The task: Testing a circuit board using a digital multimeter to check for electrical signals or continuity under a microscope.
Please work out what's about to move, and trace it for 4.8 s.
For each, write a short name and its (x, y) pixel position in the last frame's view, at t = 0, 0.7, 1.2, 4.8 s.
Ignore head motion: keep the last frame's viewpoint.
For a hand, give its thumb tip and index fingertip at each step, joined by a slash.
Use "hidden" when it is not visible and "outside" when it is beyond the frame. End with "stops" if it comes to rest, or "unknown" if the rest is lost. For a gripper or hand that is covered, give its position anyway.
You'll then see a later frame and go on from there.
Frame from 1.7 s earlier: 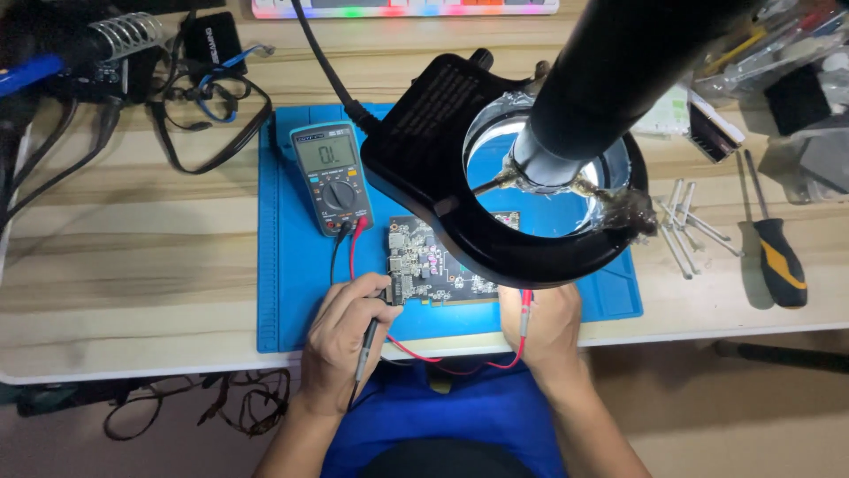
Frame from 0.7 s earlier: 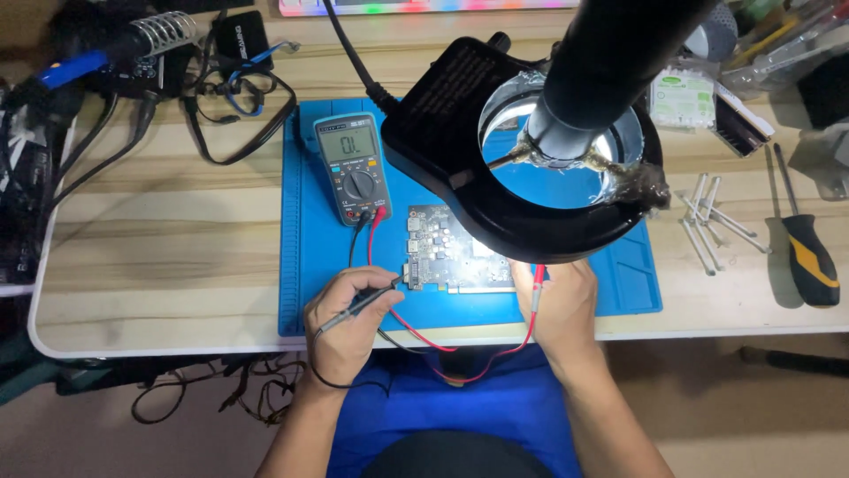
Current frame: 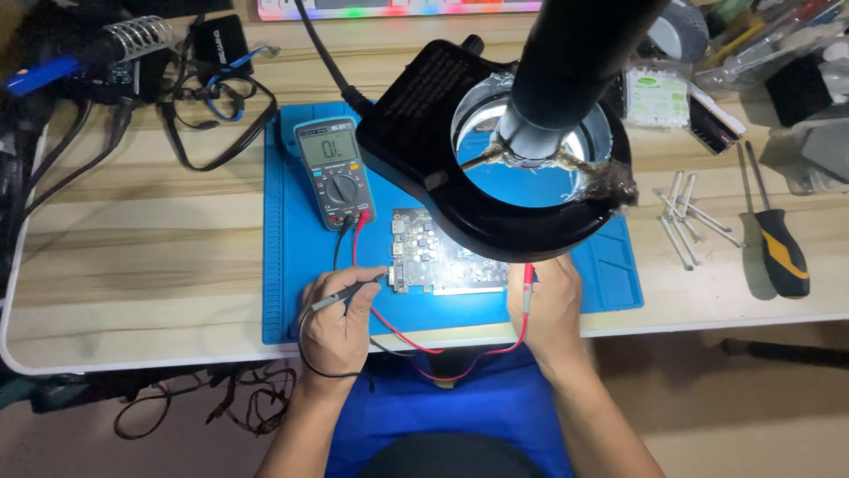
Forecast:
graphics card circuit board: (454, 251) (452, 251) (453, 251) (412, 278)
red multimeter probe: (528, 284) (561, 274) (566, 275) (518, 301)
right hand: (520, 255)/(517, 260) (545, 245)/(543, 214) (549, 248)/(533, 255) (489, 278)/(488, 284)

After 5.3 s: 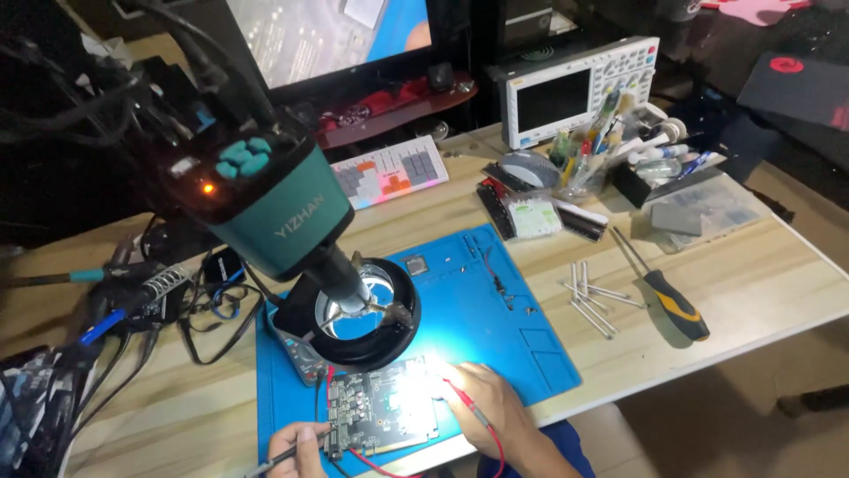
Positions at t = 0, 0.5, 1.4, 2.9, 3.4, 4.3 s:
red multimeter probe: (470, 404) (468, 402) (469, 406) (478, 415) (516, 365) (393, 307)
right hand: (450, 393)/(454, 398) (452, 393)/(440, 383) (452, 393)/(452, 392) (458, 407)/(449, 393) (477, 333)/(477, 318) (319, 306)/(363, 261)

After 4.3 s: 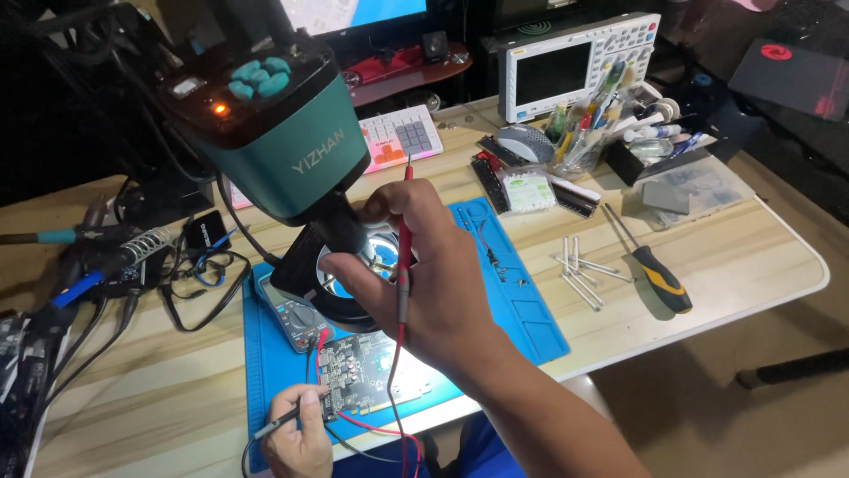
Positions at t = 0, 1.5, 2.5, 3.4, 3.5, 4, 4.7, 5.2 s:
black multimeter probe: (281, 421) (283, 423) (391, 404) stops
red multimeter probe: (403, 266) (484, 353) (477, 372) (467, 374) stops
left hand: (308, 393)/(317, 389) (304, 395)/(320, 389) (408, 389)/(407, 381) stops
right hand: (327, 263)/(373, 217) (469, 346)/(450, 318) (456, 371)/(445, 368) (447, 371)/(439, 367) stops

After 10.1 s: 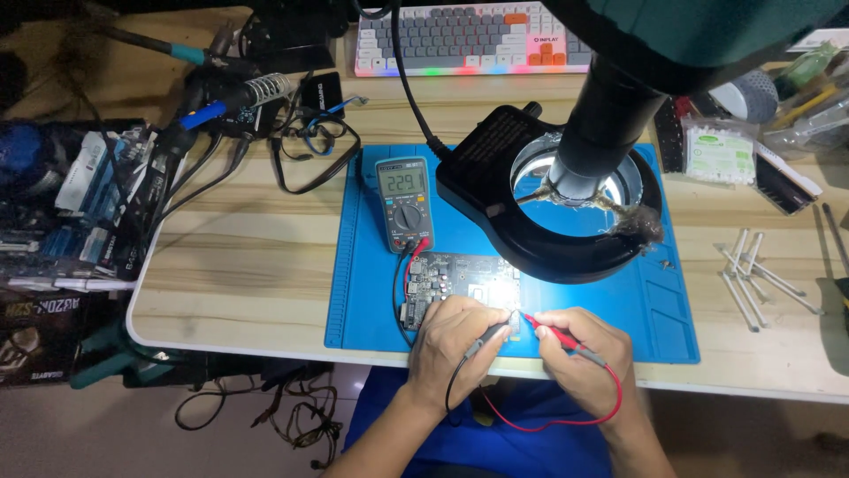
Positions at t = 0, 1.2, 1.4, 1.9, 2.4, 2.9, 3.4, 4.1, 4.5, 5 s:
graphics card circuit board: (462, 295) (462, 295) (462, 295) (462, 295) (462, 295) (466, 297) (464, 297) (466, 297) (476, 299) (487, 299)
black multimeter probe: (483, 340) (484, 340) (483, 340) (483, 340) (484, 342) (411, 352) (394, 350) (398, 364) (401, 373) (408, 370)
red multimeter probe: (569, 341) (570, 341) (570, 341) (579, 340) (555, 339) (557, 345) (551, 339) (556, 343) (574, 335) (579, 334)
left hand: (507, 332)/(506, 320) (506, 330)/(506, 321) (507, 331)/(506, 321) (510, 331)/(507, 322) (506, 333)/(505, 321) (435, 320)/(434, 296) (418, 320)/(406, 302) (421, 329)/(410, 320) (433, 337)/(415, 334) (440, 332)/(425, 330)
right hand: (544, 328)/(536, 324) (545, 328)/(537, 326) (545, 328)/(537, 326) (550, 328)/(541, 304) (514, 339)/(524, 301) (516, 342)/(526, 304) (510, 340)/(525, 309) (514, 339)/(527, 309) (534, 328)/(542, 302) (543, 320)/(553, 300)

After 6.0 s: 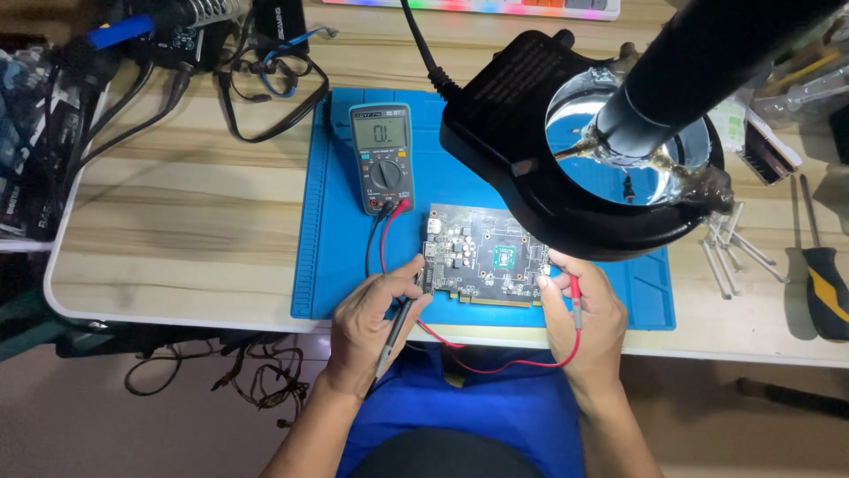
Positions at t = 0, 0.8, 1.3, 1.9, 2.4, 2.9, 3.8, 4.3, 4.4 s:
graphics card circuit board: (486, 255) (487, 256) (491, 257) (525, 255) (535, 259) (542, 255) stops
black multimeter probe: (394, 335) (394, 338) (399, 337) (432, 319) (440, 320) (446, 314) stops
red multimeter probe: (576, 297) (577, 298) (578, 298) (584, 284) (592, 283) (598, 281) stops
left hand: (434, 302)/(419, 291) (432, 294)/(420, 296) (437, 293)/(424, 296) (464, 288)/(455, 284) (474, 295)/(466, 283) (477, 290)/(472, 279) stops
right hand: (545, 280)/(550, 254) (543, 278)/(552, 254) (543, 279)/(553, 255) (565, 273)/(575, 247) (570, 274)/(588, 247) (575, 275)/(602, 244) (572, 276)/(585, 252) stops

